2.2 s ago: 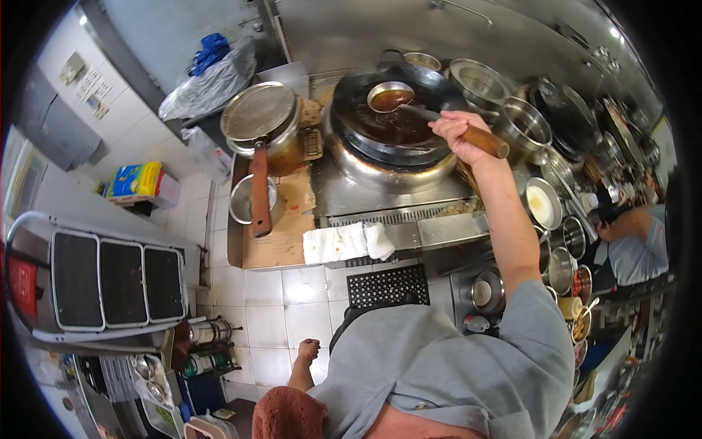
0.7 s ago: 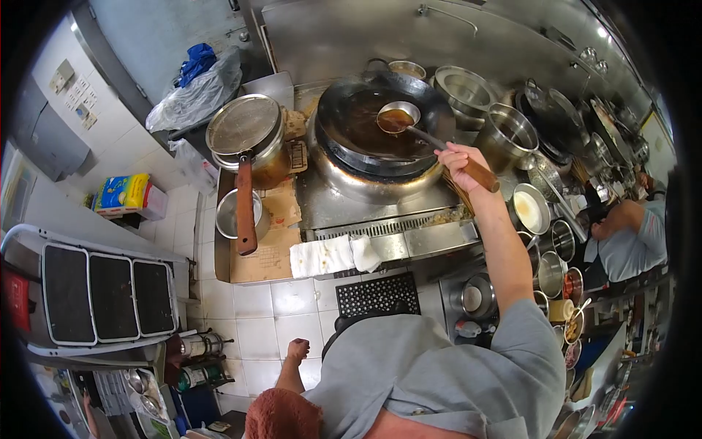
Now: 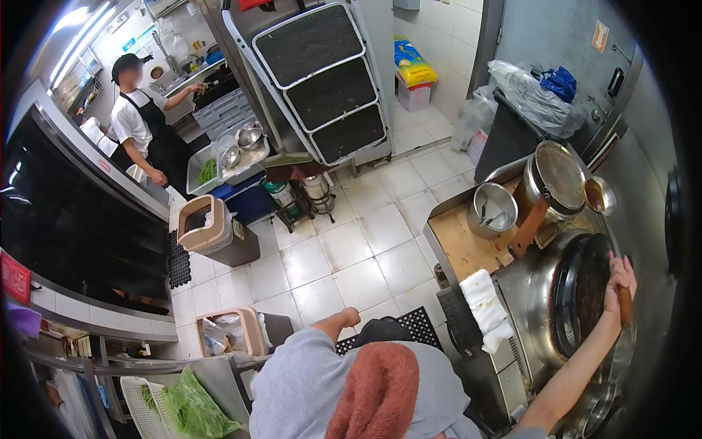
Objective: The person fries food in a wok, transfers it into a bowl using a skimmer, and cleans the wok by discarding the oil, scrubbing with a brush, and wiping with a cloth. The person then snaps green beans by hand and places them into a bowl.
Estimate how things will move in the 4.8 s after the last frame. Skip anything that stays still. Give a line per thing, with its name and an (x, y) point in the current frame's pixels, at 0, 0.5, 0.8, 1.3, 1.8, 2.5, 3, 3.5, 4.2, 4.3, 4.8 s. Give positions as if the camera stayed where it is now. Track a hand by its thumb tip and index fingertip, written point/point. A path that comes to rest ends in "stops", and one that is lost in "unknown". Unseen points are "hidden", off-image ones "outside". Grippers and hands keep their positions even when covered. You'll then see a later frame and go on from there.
steel ladle with wooden handle: (613, 241) (618, 282) (598, 355) (610, 311) (600, 230) (598, 348) (607, 336) (617, 245) (606, 288) (602, 329) (579, 371)
left hand: (356, 320)/(354, 323) (365, 314)/(364, 316) (385, 305)/(384, 306) (366, 317)/(365, 318) (359, 322)/(356, 325) (370, 313)/(365, 315) (408, 315)/(402, 320) (506, 228)/(522, 239) (490, 285)/(497, 294) (483, 337)/(490, 331) (508, 350)/(511, 334)
right hand: (627, 258)/(616, 248) (594, 322)/(606, 305) (577, 375)/(581, 371) (618, 329)/(608, 319) (597, 250)/(599, 258) (580, 366)/(586, 358) (611, 353)/(604, 341) (636, 262)/(620, 250) (572, 331)/(593, 317) (570, 359)/(590, 350) (541, 395)/(557, 392)

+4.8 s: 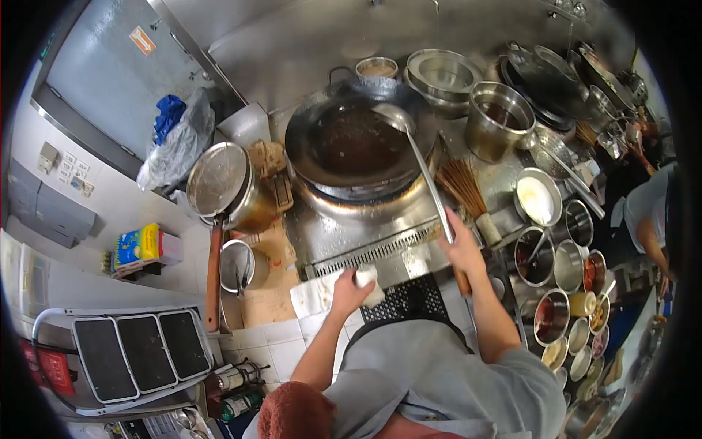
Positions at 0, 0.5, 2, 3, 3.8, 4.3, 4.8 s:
steel ladle with wooden handle: (428, 178) (435, 176) (438, 176) (337, 137) (266, 144) (225, 138) (207, 148)
large black wok: (356, 137) (364, 133) (364, 129) (288, 104) (266, 103) (256, 95) (243, 83)
small white cloth: (367, 284) (359, 204) (334, 198) (254, 194) (234, 203) stops
left hand: (372, 283)/(357, 274) (336, 186)/(359, 188) (333, 188)/(337, 185) (252, 182)/(257, 179) (232, 193)/(238, 189) (222, 191)/(236, 185) (232, 195)/(245, 181)
right hand: (440, 241)/(448, 210) (458, 243)/(463, 211) (435, 261)/(452, 220) (351, 237)/(371, 182) (284, 254)/(310, 193) (248, 254)/(274, 193) (236, 260)/(250, 199)

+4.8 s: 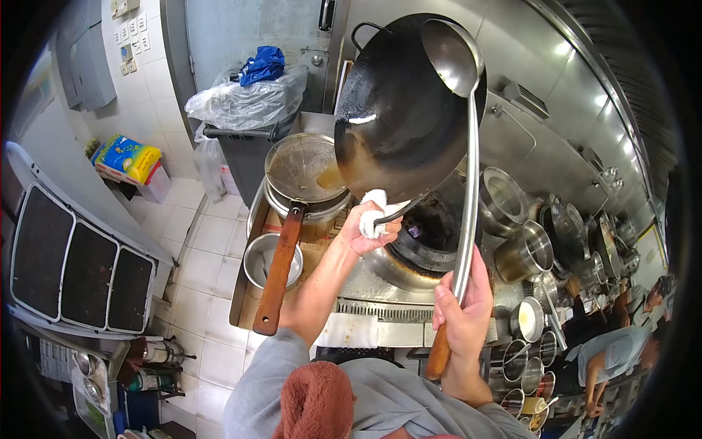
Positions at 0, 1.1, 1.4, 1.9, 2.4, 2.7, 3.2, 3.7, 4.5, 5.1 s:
steel ladle with wooden handle: (472, 181) (524, 214) (532, 227) (526, 235) (527, 219) (542, 249) (504, 271) (410, 266) (351, 319) (356, 309)
large black wok: (408, 112) (442, 229) (438, 216) stops
small white cloth: (374, 215) (442, 294) (443, 274) (445, 283) outside (319, 426) (339, 381) (396, 364) (360, 388) (449, 291)
bamboo wok brush: (487, 299) (487, 299) (487, 299) (487, 299) (487, 299) (487, 299) (487, 299) (487, 299) (486, 296) (537, 270)
left hand: (380, 208)/(401, 206) (444, 283)/(448, 284) (446, 264)/(448, 265) (446, 266)/(450, 272) (327, 436)/(309, 433) (328, 433)/(317, 431) (339, 374)/(353, 370) (400, 362)/(391, 346) (362, 395)/(354, 384) (452, 298)/(451, 279)
right hand: (441, 288)/(468, 243) (533, 215)/(533, 219) (548, 232)/(542, 230) (529, 260)/(527, 256) (540, 222)/(540, 225) (558, 258)/(549, 257) (498, 310)/(505, 292) (411, 354)/(406, 333) (488, 328)/(500, 310) (534, 308)/(537, 296)

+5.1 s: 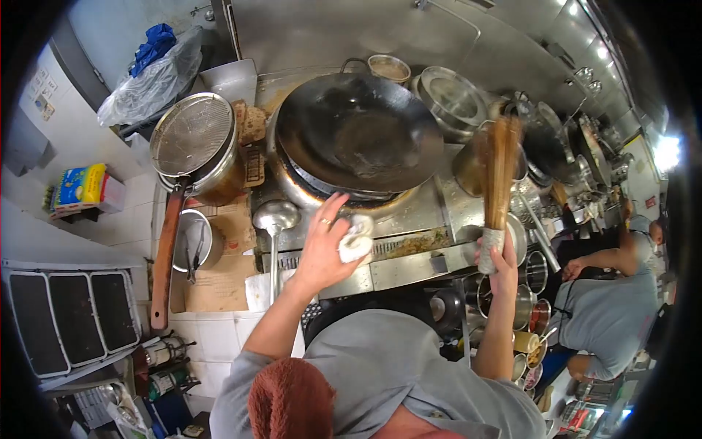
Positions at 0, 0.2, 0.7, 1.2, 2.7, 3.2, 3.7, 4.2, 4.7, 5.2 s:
large black wok: (359, 132) (359, 132) (355, 133) (356, 132) (357, 134) (353, 133) (327, 121) (320, 114) (326, 113) (328, 116)
small white cloth: (355, 238) (342, 212) (388, 215) (383, 219) (360, 209) (356, 199) (315, 198) (322, 212) (339, 232) (329, 226)
bamboo wok brush: (498, 187) (471, 156) (348, 114) (376, 98) (378, 104) (402, 167) (437, 213) (449, 245) (458, 162) (433, 175)
left hand: (363, 246)/(354, 222) (321, 191)/(375, 179) (386, 224)/(366, 190) (389, 224)/(371, 190) (345, 192)/(367, 192) (360, 187)/(367, 185) (321, 191)/(319, 185) (330, 209)/(321, 202) (349, 230)/(327, 220) (341, 228)/(320, 217)
right hand: (498, 242)/(503, 222) (491, 212)/(495, 186) (368, 134)/(367, 115) (399, 117)/(394, 99) (407, 123)/(403, 112) (455, 184)/(438, 165) (467, 259)/(472, 237) (475, 289)/(474, 271) (486, 232)/(496, 201) (486, 209)/(473, 186)

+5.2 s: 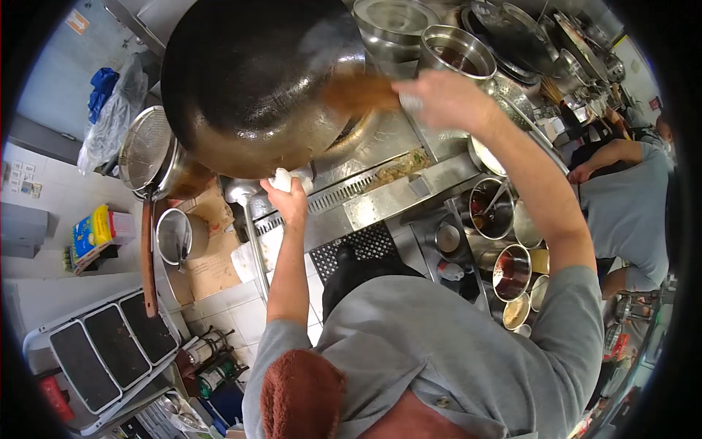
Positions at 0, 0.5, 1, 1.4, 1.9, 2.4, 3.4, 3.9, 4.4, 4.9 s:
steel ladle with wooden handle: (257, 247) (257, 247) (257, 247) (257, 247) (257, 247) (257, 247) (257, 247) (244, 248) (286, 78) (409, 28)
large black wok: (263, 79) (267, 82) (295, 83) stops
small white cloth: (285, 180) (285, 173) (303, 141) (300, 197) (301, 232) (300, 234) (300, 234) (300, 234) (291, 245) (300, 238)
bamboo wok brush: (371, 94) (425, 147) (417, 143) stops
left hand: (292, 178)/(270, 174) (283, 170)/(262, 167) (295, 129)/(306, 126) (303, 176)/(304, 175) (315, 229)/(293, 218) (310, 238)/(294, 209) (292, 271)/(284, 275) (276, 295)/(275, 301) (285, 264)/(265, 242) (292, 289)/(283, 283)
right hand: (426, 108)/(401, 88) (455, 180)/(451, 149) (408, 227)/(407, 214) (388, 233)/(399, 210) (405, 225)/(407, 219) (416, 302)/(416, 296) (422, 317)/(422, 314) (317, 286)/(313, 277) (336, 199)/(335, 184) (403, 54)/(407, 56)

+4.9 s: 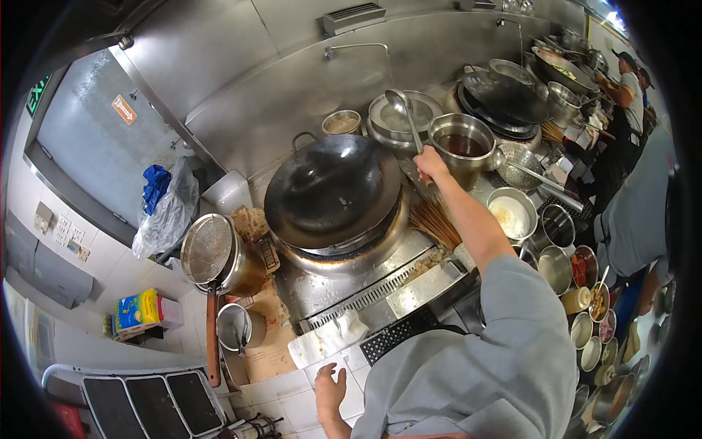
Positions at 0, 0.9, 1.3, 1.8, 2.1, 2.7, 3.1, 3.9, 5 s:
steel ladle with wooden handle: (415, 132) (418, 198) (395, 233) hidden hidden hidden hidden hidden hidden
left hand: (344, 370)/(336, 366) (395, 359)/(397, 348) (436, 379)/(439, 374) (434, 369)/(437, 361) (474, 404)/(479, 396) outside/(512, 438) outside outside unknown
right hand: (415, 157)/(419, 158) (433, 249)/(434, 234) (418, 275)/(423, 263) (510, 395)/(511, 394) outside/(513, 437) outside outside unknown

